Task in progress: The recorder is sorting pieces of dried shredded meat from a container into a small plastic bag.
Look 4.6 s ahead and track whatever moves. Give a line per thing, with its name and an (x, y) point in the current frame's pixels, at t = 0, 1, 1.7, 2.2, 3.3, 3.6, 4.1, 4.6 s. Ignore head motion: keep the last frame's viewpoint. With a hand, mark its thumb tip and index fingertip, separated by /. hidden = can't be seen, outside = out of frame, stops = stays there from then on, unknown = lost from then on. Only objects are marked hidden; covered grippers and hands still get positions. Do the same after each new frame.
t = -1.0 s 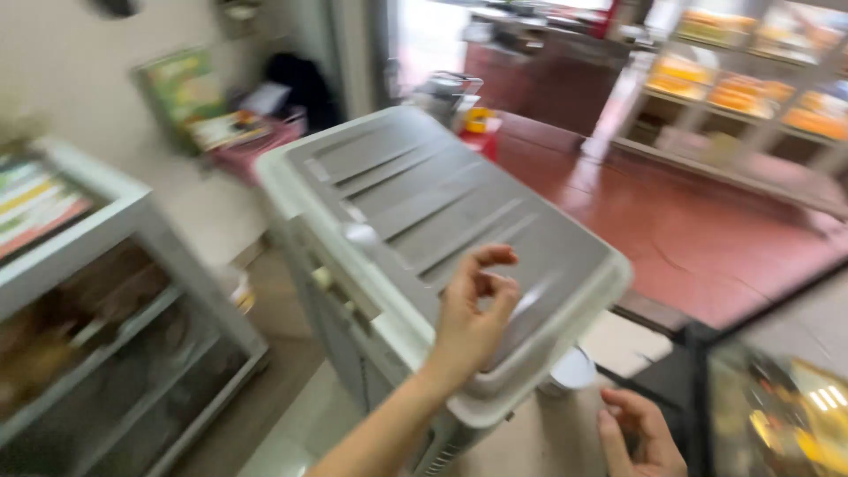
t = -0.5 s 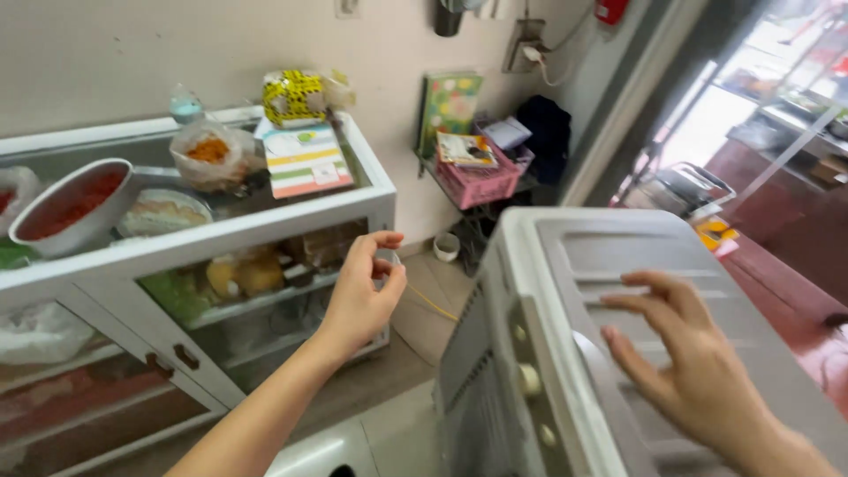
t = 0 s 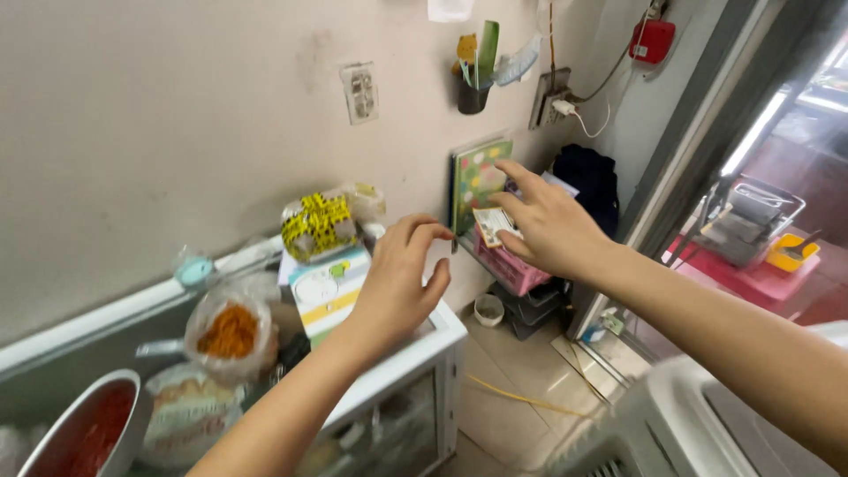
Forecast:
white paper tissue: (449, 11) (491, 129) outside hidden outside outside outside outside
left hand: (443, 265)/(445, 237) (501, 67)/(504, 37) outside unknown
right hand: (502, 237)/(487, 202) (470, 254)/(467, 217) outside unknown

